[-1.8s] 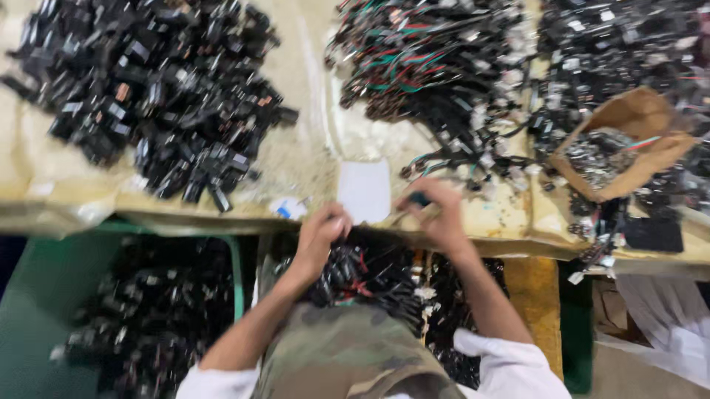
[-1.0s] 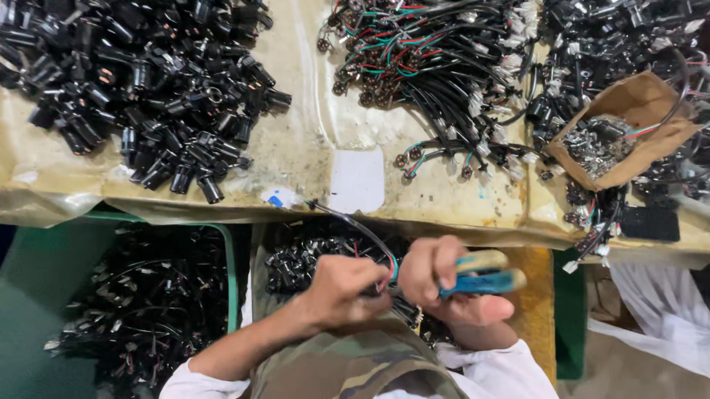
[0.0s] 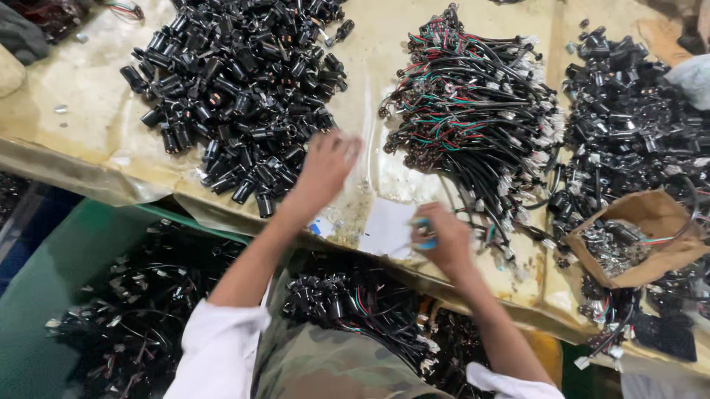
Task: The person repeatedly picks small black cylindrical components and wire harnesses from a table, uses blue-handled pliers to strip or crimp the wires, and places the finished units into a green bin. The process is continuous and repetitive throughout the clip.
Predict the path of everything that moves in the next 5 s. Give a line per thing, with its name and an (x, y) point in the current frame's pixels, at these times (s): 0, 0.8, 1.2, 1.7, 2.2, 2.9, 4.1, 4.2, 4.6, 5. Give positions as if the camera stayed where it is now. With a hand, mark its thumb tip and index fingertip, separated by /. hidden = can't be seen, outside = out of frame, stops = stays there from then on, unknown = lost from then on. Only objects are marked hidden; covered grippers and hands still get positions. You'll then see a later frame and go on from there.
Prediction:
blue-handled pliers: (425, 234) (405, 239) (424, 298) (490, 322) (504, 281) (462, 258) (396, 243) stops
black cylindrical component: hidden (381, 232) (384, 301) (400, 340) (348, 345) hidden hidden hidden hidden hidden
black wire harness: hidden hidden (395, 241) (411, 264) (409, 326) hidden hidden hidden hidden hidden
black cylindrical component: hidden (356, 118) (356, 118) (356, 118) (356, 118) (384, 135) hidden hidden hidden hidden
handful of black cylindrical components: hidden hidden hidden hidden hidden hidden (309, 114) (318, 155) (335, 162) (334, 170)
left hand: (348, 169)/(356, 159) (393, 248)/(387, 224) (392, 323)/(395, 309) (407, 352)/(407, 330) (361, 364)/(380, 356) (374, 144)/(375, 132) (343, 116)/(333, 94) (355, 133)/(346, 110) (339, 135)/(353, 118) (358, 158)/(357, 142)
right hand: (413, 226)/(419, 217) (403, 241)/(411, 228) (414, 310)/(412, 293) (524, 353)/(472, 332) (468, 271)/(464, 271) (447, 245)/(453, 239) (400, 241)/(407, 231) stops

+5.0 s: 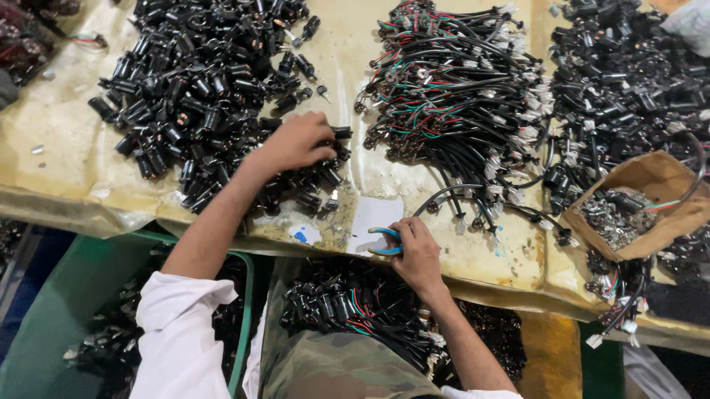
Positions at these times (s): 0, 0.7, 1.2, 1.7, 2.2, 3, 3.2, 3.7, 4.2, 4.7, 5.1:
blue-handled pliers: (386, 241) (387, 243) (386, 240) (387, 240) (386, 243) (391, 245) (435, 265) (408, 281) (452, 290) (412, 278) (471, 308)
handful of black cylindrical components: (311, 172) (309, 180) (315, 188) (311, 160) (299, 155) stops
black cylindrical component: hidden hidden hidden hidden hidden (360, 210) (358, 233) (353, 253) (365, 275) (365, 286) (391, 344)
black wire harness: (446, 191) (446, 193) (449, 189) (449, 193) (444, 194) (440, 197) (426, 211) (402, 226) (421, 233) (403, 225) (399, 265)
left hand: (333, 157)/(331, 141) (432, 132)/(441, 122) (344, 170)/(339, 161) (529, 139)/(552, 100) (333, 164)/(337, 142) (373, 226)/(368, 205) (351, 232)/(369, 230) (349, 241)/(362, 250) (378, 294)/(384, 278) (380, 294)/(380, 281) (402, 352)/(389, 341)
right hand: (388, 239)/(394, 227) (389, 240)/(395, 228) (387, 239)/(394, 227) (390, 241)/(396, 228) (391, 248)/(391, 231) (385, 247)/(398, 235) (396, 257)/(406, 252) (384, 283)/(394, 277) (401, 280)/(411, 274) (385, 283)/(396, 272) (480, 310)/(445, 321)

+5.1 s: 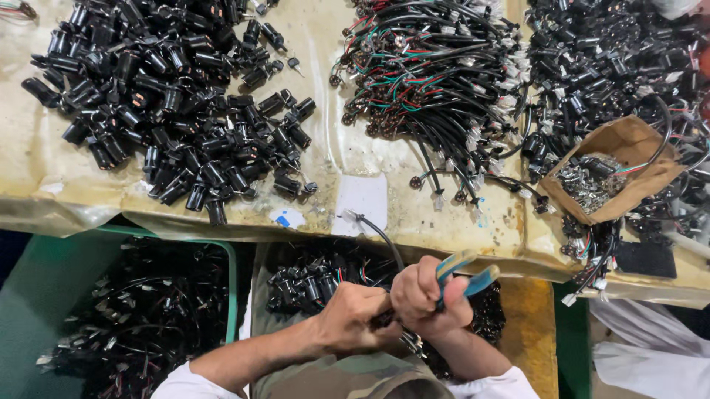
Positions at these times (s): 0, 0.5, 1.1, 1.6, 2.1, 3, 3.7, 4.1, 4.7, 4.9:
blue-handled pliers: (461, 277) (446, 191) (415, 84) (403, 203) (461, 176) (389, 196) (372, 194) (385, 183) (400, 179) (349, 160)
black cylindrical component: (383, 319) (373, 284) (364, 308) (373, 318) hidden hidden hidden hidden hidden hidden
black wire harness: (386, 241) (390, 230) (397, 250) (406, 263) hidden hidden hidden hidden hidden hidden
bunch of wire harnesses: (433, 72) (433, 72) (428, 70) (436, 128) (441, 108) (430, 126) (418, 116) (426, 120) (431, 107) (436, 97)
left hand: (394, 325)/(381, 316) (384, 291)/(379, 282) (379, 316)/(380, 305) (389, 330)/(389, 317) (341, 325)/(357, 306) (423, 112)/(434, 95) (407, 51)/(419, 42) (396, 98)/(389, 83) (350, 89)/(341, 80) (335, 106)/(320, 102)
right hand: (471, 279)/(436, 293) (419, 196)/(419, 205) (415, 102)/(438, 79) (417, 202)/(422, 193) (460, 167)/(464, 162) (397, 194)/(400, 180) (380, 189)/(385, 178) (391, 178)/(395, 170) (395, 168)/(399, 159) (347, 168)/(357, 149)

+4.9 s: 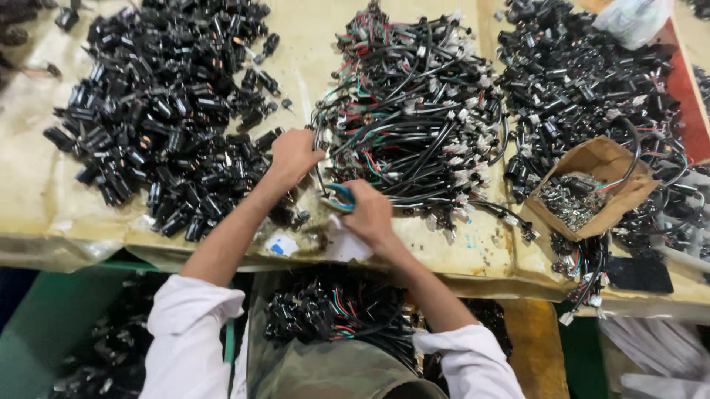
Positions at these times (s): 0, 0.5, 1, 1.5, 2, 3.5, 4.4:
blue-handled pliers: (338, 197) (402, 186) (503, 159) (392, 181) (487, 38) (406, 228) (348, 267)
bunch of wire harnesses: (410, 139) (390, 138) stops
black cylindrical component: hidden hidden hidden hidden hidden (309, 243) (314, 265)
left hand: (324, 149)/(311, 147) (370, 165)/(387, 173) (244, 194)/(212, 166) (253, 188)/(220, 174) (288, 142)/(285, 132) (307, 230)/(318, 238) (309, 246)/(318, 249)
right hand: (337, 205)/(345, 187) (373, 189)/(381, 183) (491, 159)/(515, 152) (370, 176)/(386, 166) (449, 34)/(440, 45) (368, 235)/(379, 226) (324, 275)/(334, 268)

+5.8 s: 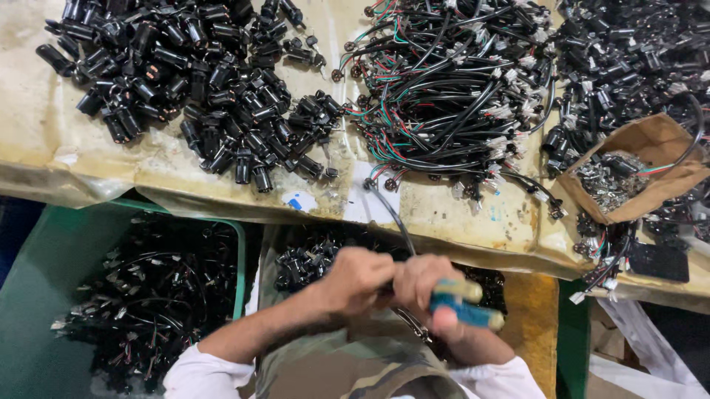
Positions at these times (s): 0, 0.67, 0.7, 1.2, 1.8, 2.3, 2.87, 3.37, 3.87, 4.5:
blue-handled pliers: (460, 304) (410, 142) (420, 139) (411, 201) (371, 216) (394, 237) (389, 255) (462, 272) (413, 98) (379, 180)
black wire harness: (395, 219) (365, 299) (365, 299) hidden hidden hidden hidden hidden hidden hidden
black cylindrical component: hidden hidden hidden (331, 92) (349, 208) (340, 214) (355, 270) (380, 304) hidden hidden
black wire harness: hidden hidden hidden (457, 143) (420, 159) (405, 179) (360, 203) (385, 230) (369, 257) hidden
left hand: (401, 301)/(391, 285) (342, 280)/(364, 244) (342, 249)/(361, 219) (339, 109)/(332, 90) (345, 204)/(359, 213) (339, 199)/(351, 208) (367, 290)/(370, 276) (395, 316)/(381, 303) (345, 305)/(360, 285) (306, 101)/(317, 80)
right hand: (463, 310)/(436, 299) (398, 148)/(414, 142) (408, 143)/(422, 139) (412, 203)/(404, 192) (367, 219)/(373, 200) (369, 238)/(379, 230) (358, 270)/(367, 254) (470, 281)/(434, 294) (400, 115)/(421, 108) (378, 193)/(381, 180)

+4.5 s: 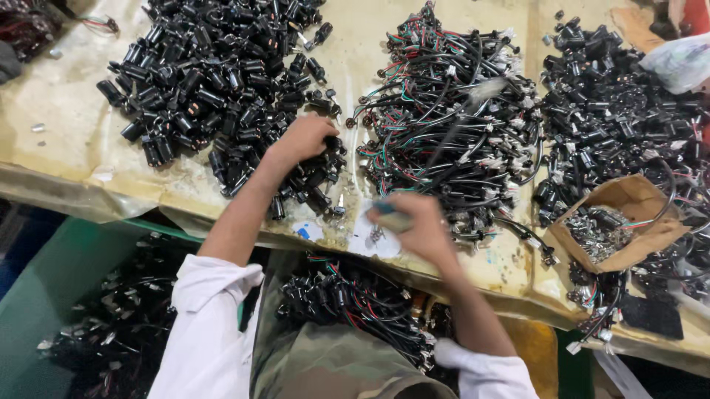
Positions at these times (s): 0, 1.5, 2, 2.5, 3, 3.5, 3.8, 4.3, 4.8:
blue-handled pliers: (387, 215) (476, 303) (462, 313) (409, 282) (486, 301) (455, 205) (475, 229) (472, 207) (508, 195)
black cylindrical component: (331, 142) (371, 307) (382, 325) (370, 280) (360, 260) (359, 308) hidden hidden hidden
black wire harness: (444, 144) (379, 247) (392, 260) (388, 237) (394, 244) (409, 349) (385, 341) hidden hidden
black wire harness: hidden (425, 231) (428, 249) (425, 232) (425, 247) hidden hidden hidden hidden
left hand: (326, 147)/(338, 130) (385, 315)/(382, 300) (398, 336)/(393, 322) (394, 290)/(383, 276) (380, 265)/(381, 251) (367, 323)/(379, 311) (342, 340)/(366, 311) (330, 245)/(341, 222) (320, 209)/(334, 185)
right hand: (385, 225)/(389, 215) (432, 306)/(425, 296) (449, 317)/(428, 325) (381, 282)/(388, 273) (443, 289)/(453, 280) (458, 208)/(463, 206) (472, 220)/(465, 205) (458, 211)/(466, 196) (481, 189)/(479, 192)

